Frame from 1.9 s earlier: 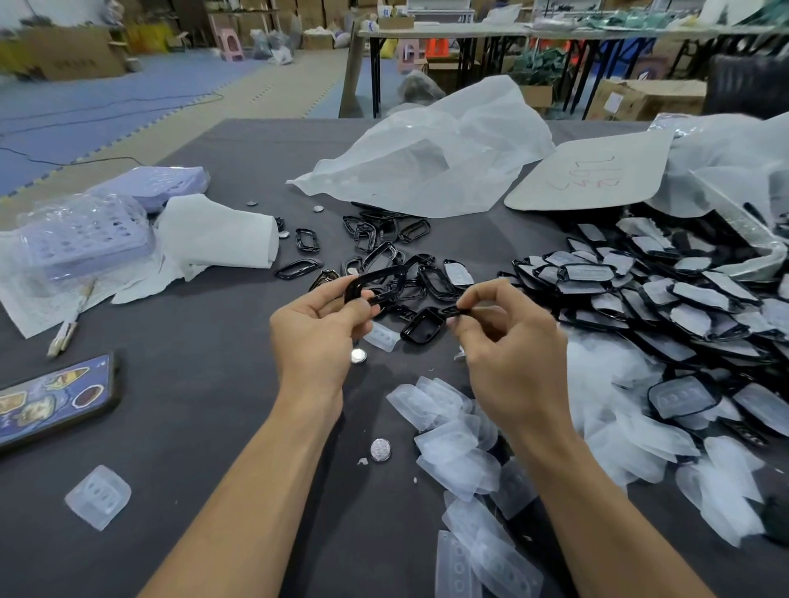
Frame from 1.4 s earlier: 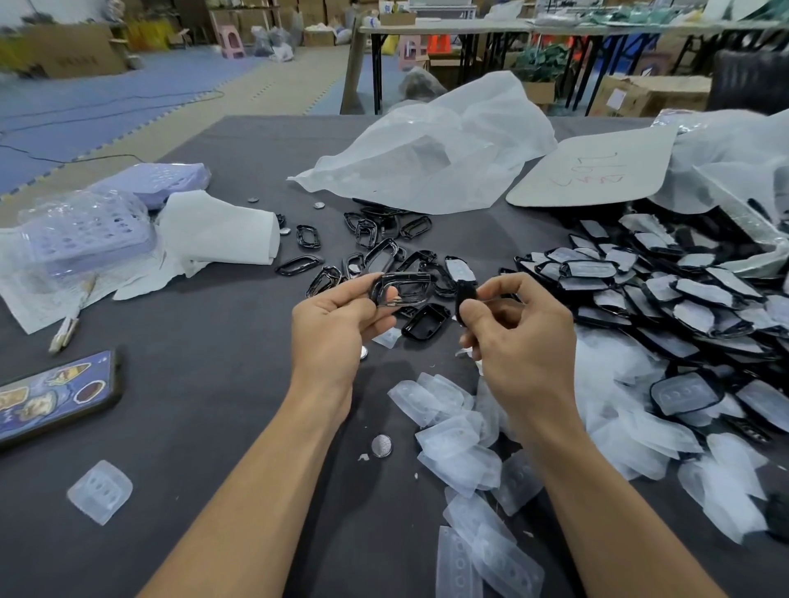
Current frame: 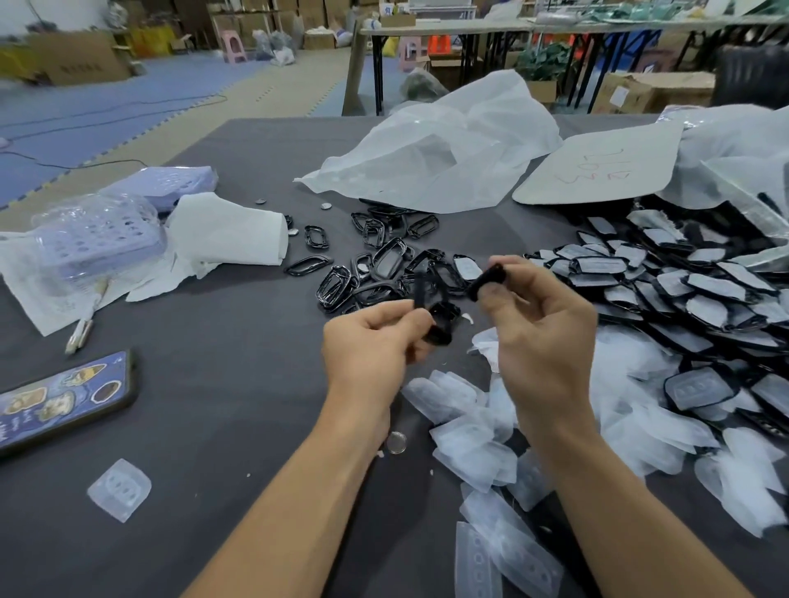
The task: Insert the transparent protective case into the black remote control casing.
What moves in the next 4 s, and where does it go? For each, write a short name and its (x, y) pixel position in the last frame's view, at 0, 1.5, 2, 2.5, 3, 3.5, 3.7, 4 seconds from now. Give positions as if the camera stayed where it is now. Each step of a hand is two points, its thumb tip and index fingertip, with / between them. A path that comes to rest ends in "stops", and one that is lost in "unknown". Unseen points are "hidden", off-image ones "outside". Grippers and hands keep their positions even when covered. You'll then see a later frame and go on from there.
black remote casing: (428, 308) (448, 309) (443, 321) (428, 330) (402, 312) (376, 316) (381, 318) (424, 338)
black button insert: (486, 281) (450, 302) (445, 311) hidden hidden hidden hidden hidden
left hand: (425, 321)/(424, 308) (447, 327)/(457, 307) (440, 329)/(449, 303) (421, 316)/(428, 292) (403, 314)/(415, 300) (377, 316)/(381, 298) (381, 314)/(386, 297) (430, 332)/(437, 299)
right hand: (481, 289)/(482, 277) (461, 298)/(467, 319) (452, 309)/(438, 314) (437, 324)/(414, 305) (464, 300)/(465, 268) (477, 336)/(489, 343) (505, 311)/(493, 331) (488, 295)/(484, 300)

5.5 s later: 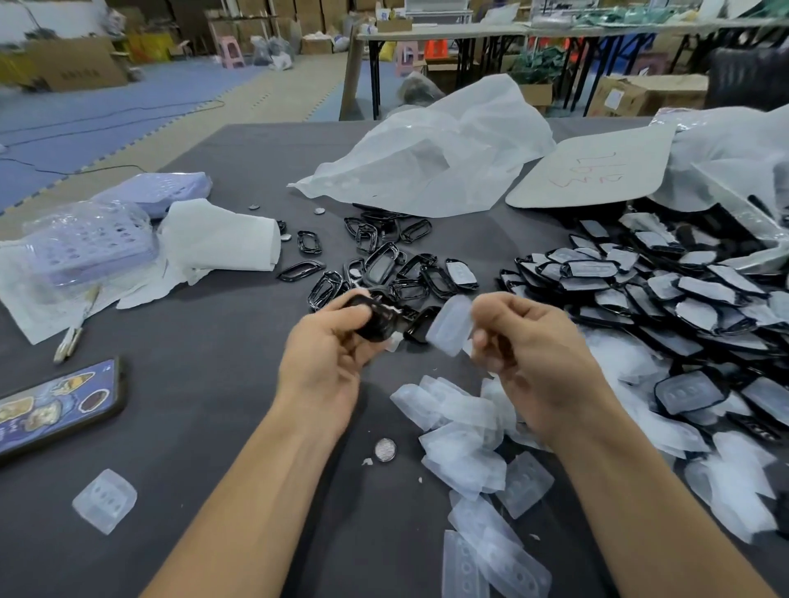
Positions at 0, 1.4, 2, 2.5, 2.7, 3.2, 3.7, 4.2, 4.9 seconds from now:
black remote casing: (374, 318) (414, 345) (423, 371) (430, 348) (421, 353) (440, 367) (448, 364) (426, 338) (435, 337)
transparent protective case: (451, 325) (443, 360) (447, 351) (439, 315) (472, 302) (452, 367) (449, 366) (426, 337) (435, 336)
left hand: (377, 324)/(386, 305) (420, 334)/(435, 312) (420, 370)/(446, 335) (429, 345)/(444, 320) (418, 351)/(423, 318) (442, 364)/(446, 329) (441, 369)/(453, 327) (421, 346)/(426, 311) (426, 334)/(430, 317)
right hand: (463, 308)/(469, 319) (447, 366)/(438, 353) (455, 348)/(444, 332) (452, 318)/(450, 316) (480, 295)/(479, 302) (439, 347)/(436, 344) (432, 343)/(445, 340) (437, 343)/(438, 344) (439, 343)/(450, 340)

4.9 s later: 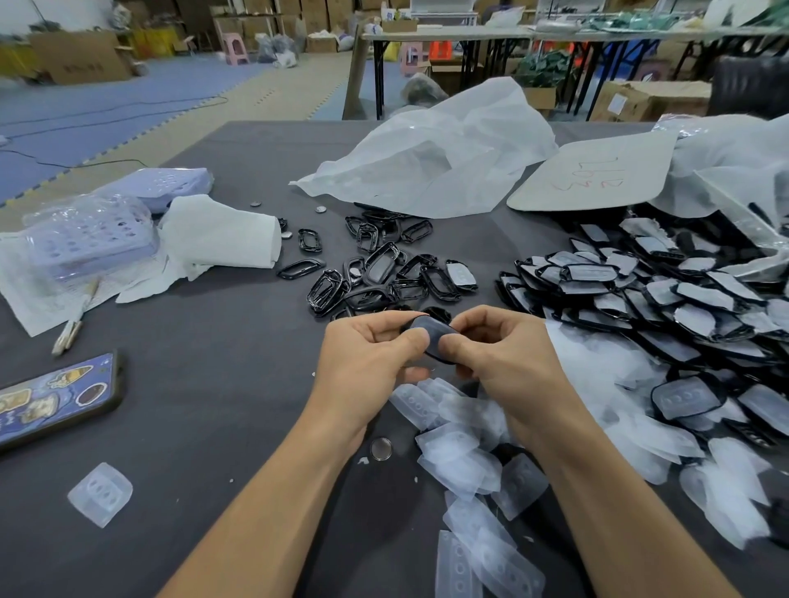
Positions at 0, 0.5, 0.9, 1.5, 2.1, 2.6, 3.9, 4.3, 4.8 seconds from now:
black remote casing: (433, 338) (432, 338) (437, 344) (433, 341) (435, 336) (436, 340) hidden (495, 299) (495, 299)
transparent protective case: (433, 337) (432, 338) (437, 344) (433, 341) (433, 336) (433, 340) hidden (495, 299) (495, 299)
left hand: (424, 335)/(428, 318) (415, 332)/(420, 323) (423, 330)/(428, 322) (419, 326)/(429, 318) (416, 343)/(420, 330) (418, 342)/(428, 323) (422, 333)/(432, 298) (434, 342)/(432, 350) (405, 303)/(414, 299)
right hand: (437, 343)/(447, 341) (438, 337)/(440, 340) (443, 338)/(440, 337) (447, 325)/(434, 329) (443, 340)/(441, 323) (441, 325)/(440, 339) (483, 334)/(475, 298) (469, 334)/(470, 335) (496, 300)/(489, 310)

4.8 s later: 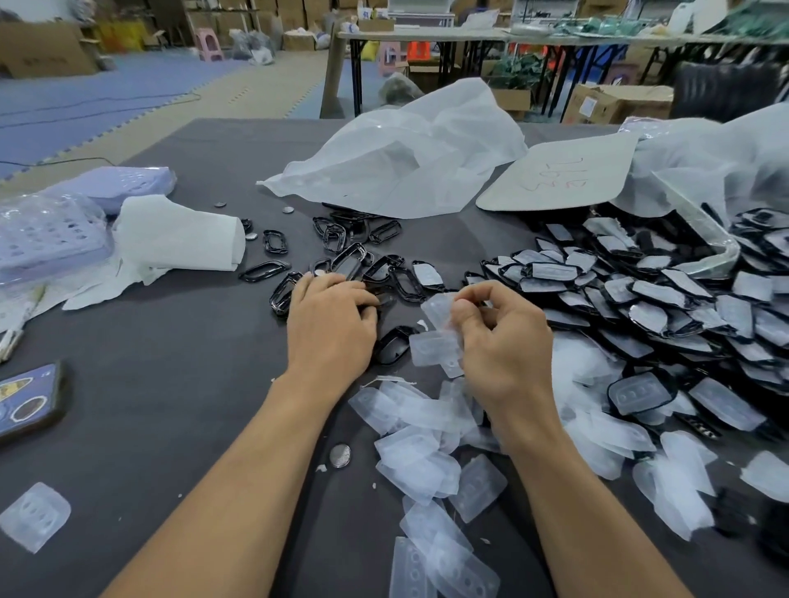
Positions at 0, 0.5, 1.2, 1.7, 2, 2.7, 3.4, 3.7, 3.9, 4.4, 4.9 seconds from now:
black remote casing: (326, 303) (326, 303) (310, 305) (359, 310) (369, 307) (372, 328) (373, 353) (372, 350) (384, 350) (376, 350) (376, 339)
black button insert: hidden (359, 319) (346, 300) (358, 327) (372, 317) (428, 296) (369, 349) (368, 344) (394, 327) (373, 347) (372, 337)
left hand: (370, 305)/(380, 301) (298, 293)/(314, 291) (289, 310)/(289, 303) (341, 317)/(345, 307) (341, 327)/(351, 308) (348, 317)/(353, 311) (355, 331)/(367, 325) (355, 329)/(367, 323) (362, 329)/(372, 320) (358, 320)/(364, 313) (370, 336)/(374, 333)
right hand: (458, 301)/(451, 311) (424, 341)/(419, 325) (367, 309)/(353, 304) (378, 331)/(370, 325) (390, 321)/(389, 319) (441, 307)/(446, 300) (381, 341)/(358, 314) (383, 335)/(372, 336) (406, 323)/(397, 322) (380, 363)/(375, 351) (386, 341)/(384, 330)

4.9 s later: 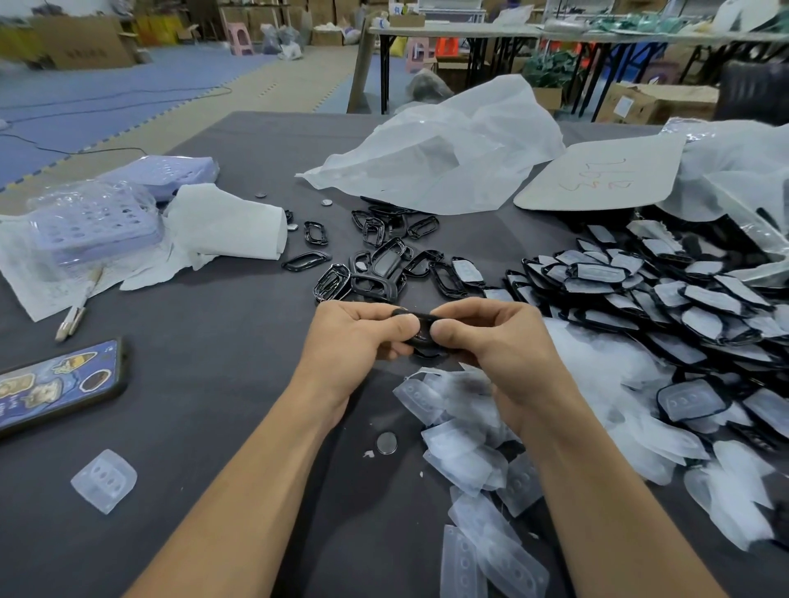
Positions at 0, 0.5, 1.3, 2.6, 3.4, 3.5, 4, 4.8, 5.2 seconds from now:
black remote casing: (422, 330) (417, 324) (420, 307) (384, 302) (430, 337) (425, 340) (418, 317) (443, 318) (446, 319)
transparent protective case: hidden hidden hidden (460, 351) (467, 319) (491, 299) (442, 309) (444, 313) (448, 314)
left hand: (416, 327)/(421, 324) (404, 312)/(403, 326) (415, 310)/(420, 315) (378, 307)/(379, 298) (426, 342)/(437, 331) (419, 347)/(426, 342) (425, 317)/(418, 297) (446, 318)/(444, 297) (441, 319)/(450, 300)
right hand: (431, 333)/(431, 322) (424, 319)/(418, 310) (439, 309)/(436, 310) (450, 340)/(465, 351) (457, 299)/(458, 294) (487, 286)/(492, 280) (444, 298)/(457, 299) (445, 290)/(453, 300) (452, 290)/(468, 299)

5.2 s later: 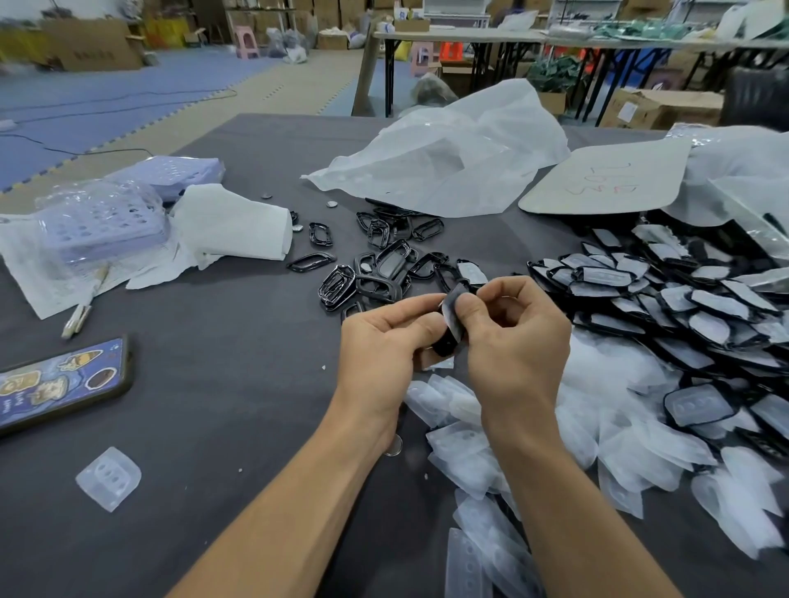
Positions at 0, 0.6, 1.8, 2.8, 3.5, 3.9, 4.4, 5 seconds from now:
black remote casing: (451, 321) (446, 316) (430, 314) (438, 326) (441, 321) hidden hidden hidden
transparent protective case: (454, 316) (446, 309) (429, 313) (438, 326) (438, 321) hidden hidden hidden
black remote casing: (452, 280) (452, 280) (452, 280) (452, 280) (452, 280) (452, 280) (453, 281) (456, 296)
left hand: (446, 321)/(455, 302) (445, 318)/(443, 297) (411, 309)/(411, 302) (426, 309)/(435, 307) (413, 335)/(418, 329) (394, 306)/(404, 306) (433, 290)/(463, 265) (446, 300)/(460, 309)
right hand: (458, 292)/(474, 301) (445, 314)/(442, 315) (443, 319)/(437, 300) (457, 317)/(440, 305) (442, 344)/(436, 304) (538, 309)/(611, 225) (474, 344)/(454, 305) (546, 344)/(526, 323)

